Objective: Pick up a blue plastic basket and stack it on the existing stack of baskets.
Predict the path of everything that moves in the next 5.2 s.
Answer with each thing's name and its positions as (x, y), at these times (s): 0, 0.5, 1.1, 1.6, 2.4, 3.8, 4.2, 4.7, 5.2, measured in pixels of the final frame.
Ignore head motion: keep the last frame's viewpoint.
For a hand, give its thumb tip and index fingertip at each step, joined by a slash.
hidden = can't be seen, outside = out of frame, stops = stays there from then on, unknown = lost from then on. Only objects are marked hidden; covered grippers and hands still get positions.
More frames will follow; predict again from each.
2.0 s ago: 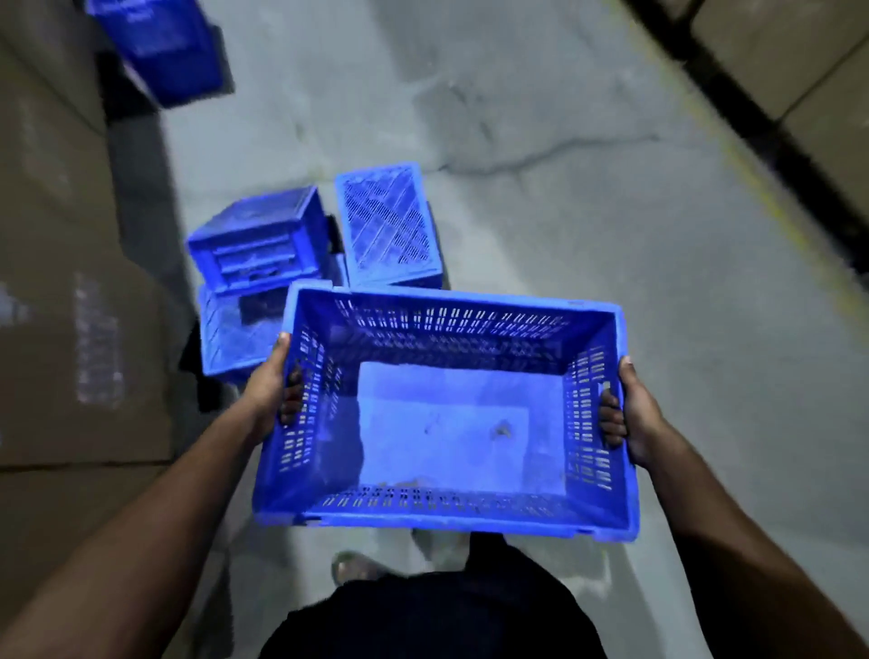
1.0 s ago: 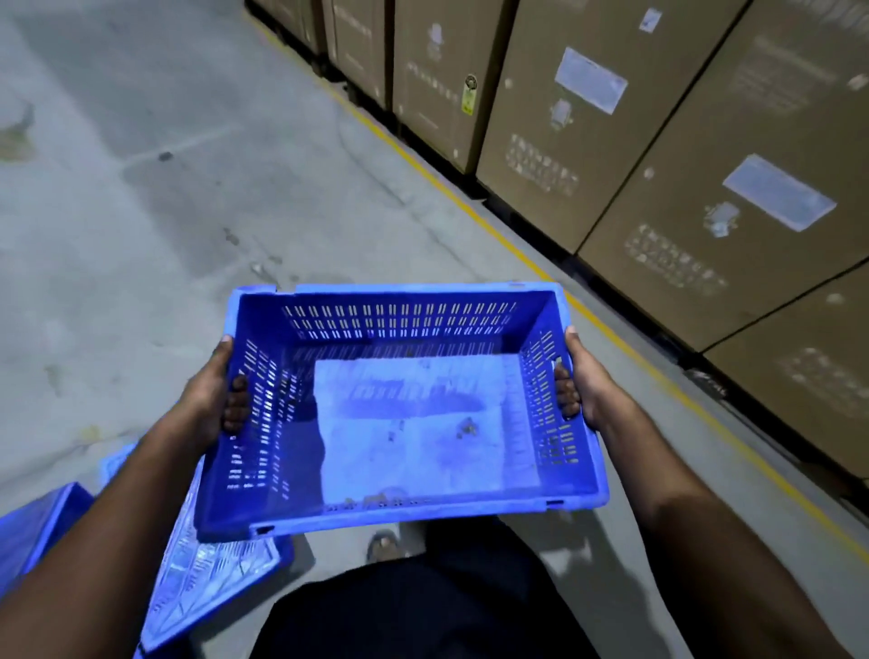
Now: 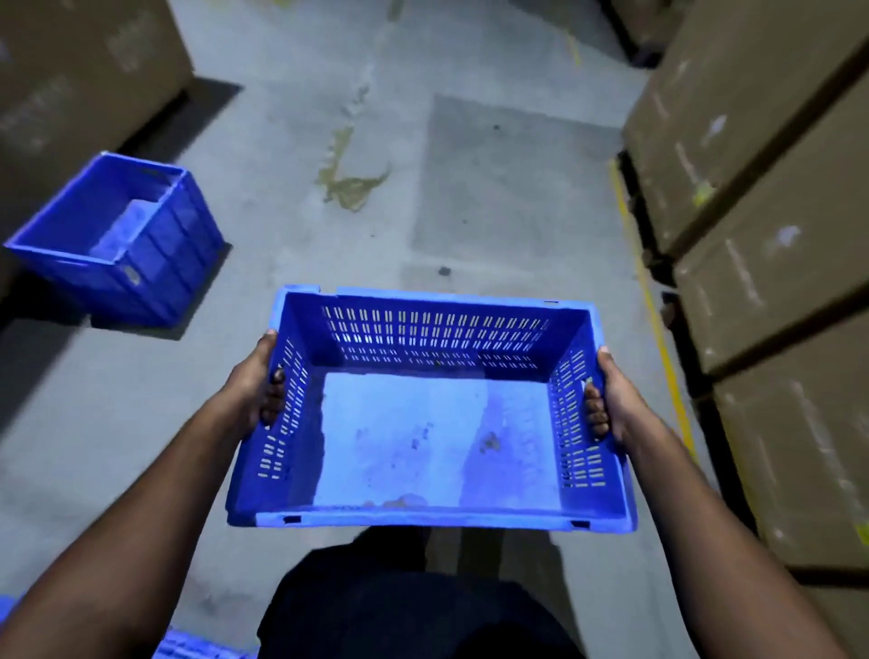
blue plastic basket with solid bottom: (434, 412) (285, 189) (113, 110) (18, 117) (38, 138) (59, 155) (62, 155) (75, 150) (79, 149)
left hand: (278, 328)/(272, 378) (127, 155)/(143, 193) outside outside (45, 170)/(7, 192) (75, 198)/(24, 199) (82, 194)/(31, 200) (91, 181)/(41, 197) (96, 181)/(48, 197)
right hand: (597, 347)/(599, 396) (382, 121)/(394, 150) (158, 35)/(180, 55) (84, 75)/(86, 81) (104, 122)/(83, 115) (119, 152)/(95, 136) (121, 150)/(97, 134) (134, 148)/(114, 138) (139, 149)/(122, 143)

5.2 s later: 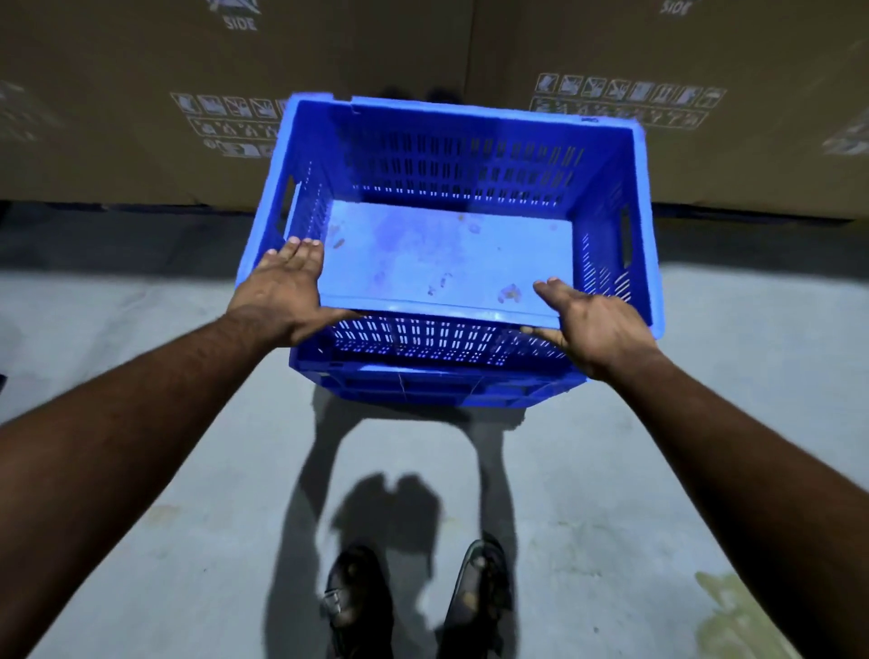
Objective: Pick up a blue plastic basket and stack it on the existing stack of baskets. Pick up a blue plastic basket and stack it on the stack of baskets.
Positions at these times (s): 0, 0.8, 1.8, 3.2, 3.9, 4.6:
blue plastic basket with solid bottom: (452, 234) (461, 253) (445, 252) (449, 259) (444, 247) (320, 317)
left hand: (362, 309)/(316, 242) (374, 344)/(326, 280) (361, 340)/(309, 279) (361, 336)/(322, 283) (349, 353)/(310, 295) outside
right hand: (524, 330)/(540, 280) (540, 350)/(551, 316) (532, 346)/(549, 320) (527, 362)/(569, 361) (544, 358)/(577, 338) outside

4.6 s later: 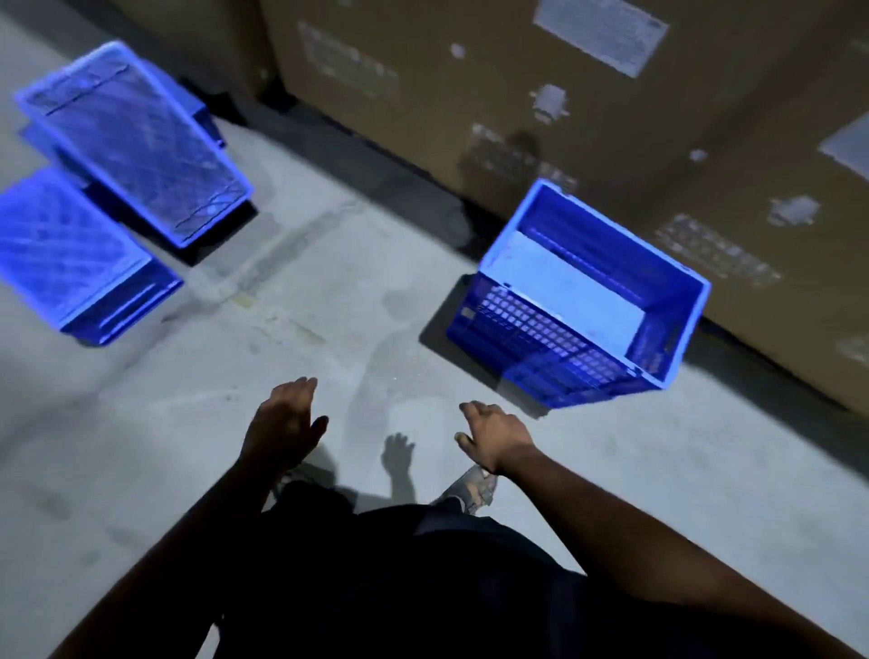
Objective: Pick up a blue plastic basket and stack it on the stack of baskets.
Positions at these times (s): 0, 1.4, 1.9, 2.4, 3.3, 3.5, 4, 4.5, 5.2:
blue plastic basket with lattice bottom: (75, 258) (75, 258) (75, 258) (75, 258) (44, 247) (16, 281) outside (11, 295) (29, 287)
left hand: (324, 428)/(308, 398) outside unknown
right hand: (460, 434)/(468, 410) outside outside outside outside outside outside outside outside

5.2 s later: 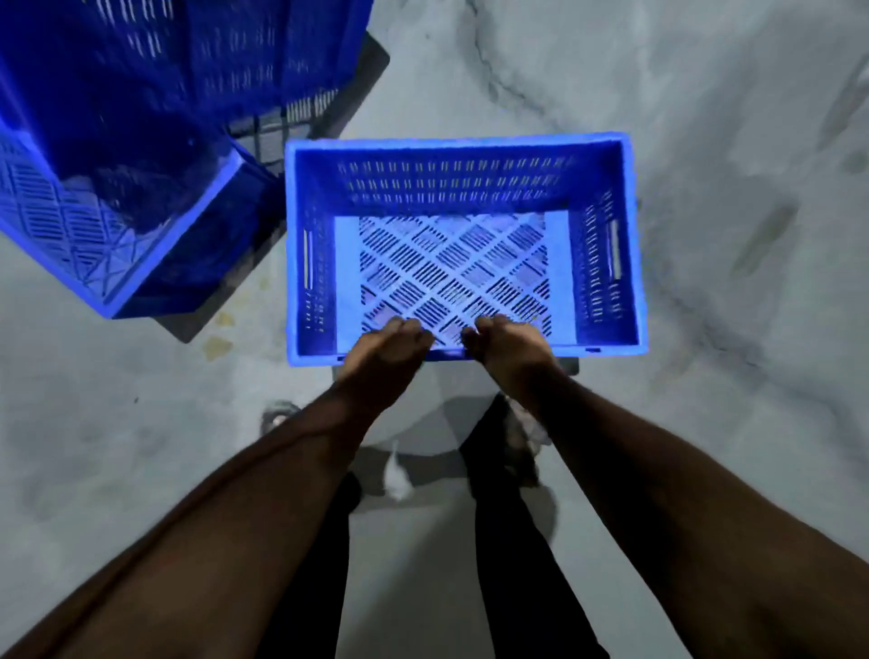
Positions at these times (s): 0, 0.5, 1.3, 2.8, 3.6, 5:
blue plastic basket with lattice bottom: (462, 251) (460, 271) (438, 288) hidden hidden hidden
left hand: (411, 356)/(413, 357) (347, 352)/(341, 315) (138, 208)/(198, 259) unknown
right hand: (483, 355)/(481, 352) (525, 343)/(531, 315) (829, 173)/(725, 247) unknown

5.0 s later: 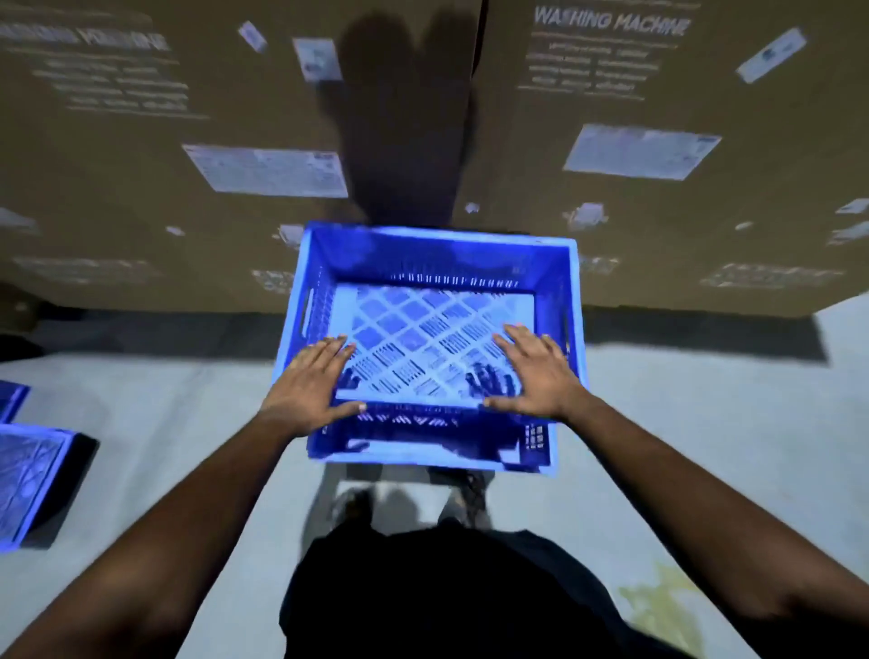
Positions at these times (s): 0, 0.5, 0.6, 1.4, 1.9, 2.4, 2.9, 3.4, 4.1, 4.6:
blue plastic basket with lattice bottom: (432, 330) (434, 327) (432, 334) (425, 363) (429, 376) (440, 386) (440, 386) (439, 385) (442, 394) (442, 394)
left hand: (364, 404)/(346, 345) (365, 396)/(345, 339) (368, 401)/(344, 344) (371, 439)/(343, 388) (370, 451)/(343, 396) (374, 455)/(345, 401) (372, 457)/(353, 407) (373, 458)/(348, 406) (320, 613)/(303, 550) outside
right hand: (482, 398)/(499, 331) (470, 410)/(498, 370) (472, 411)/(495, 373) (491, 431)/(492, 398) (490, 450)/(502, 419) (488, 469)/(513, 446) (489, 469)/(504, 437) (504, 457)/(513, 438) (464, 577)/(461, 532) outside

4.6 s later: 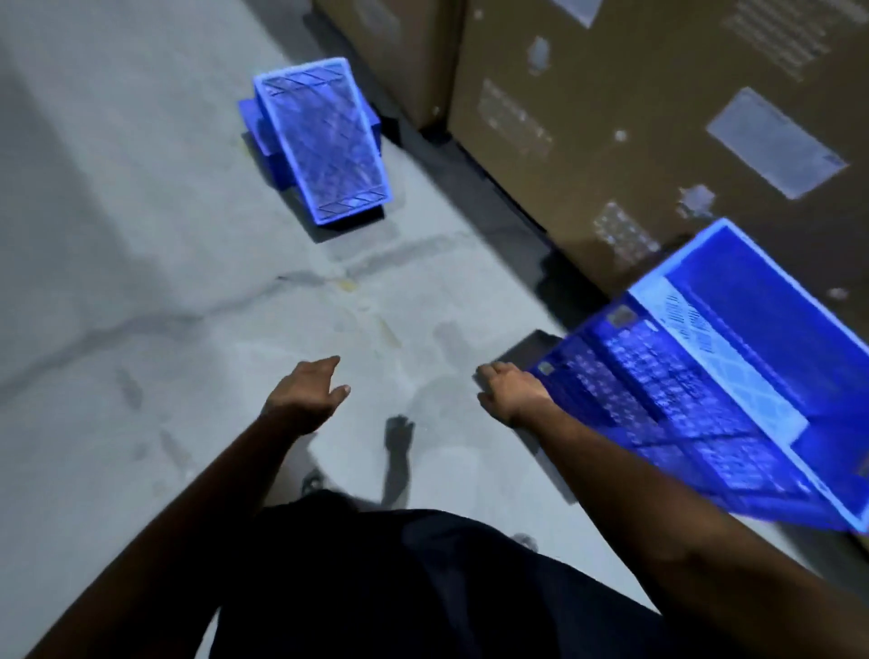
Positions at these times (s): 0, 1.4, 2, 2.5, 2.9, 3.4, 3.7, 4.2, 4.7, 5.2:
blue plastic basket with lattice bottom: (322, 141) (322, 141) (322, 141) (322, 141) (333, 138) (339, 153) (342, 172) (258, 242) (246, 275) (252, 268)
left hand: (346, 389)/(333, 359) outside outside (223, 23)/(228, 38) (245, 59)/(249, 67) (250, 61)/(254, 70) (250, 87)/(259, 96) (231, 132)/(244, 142) (283, 186)/(293, 191) (299, 224)/(295, 224)
right hand: (482, 394)/(483, 369) (84, 54)/(106, 58) outside/(209, 5) (263, 37)/(279, 50) (287, 78)/(310, 90) (309, 84)/(315, 97) (315, 106)/(323, 120) (205, 223)/(203, 237) (180, 272)/(180, 263) (154, 289)/(177, 283)

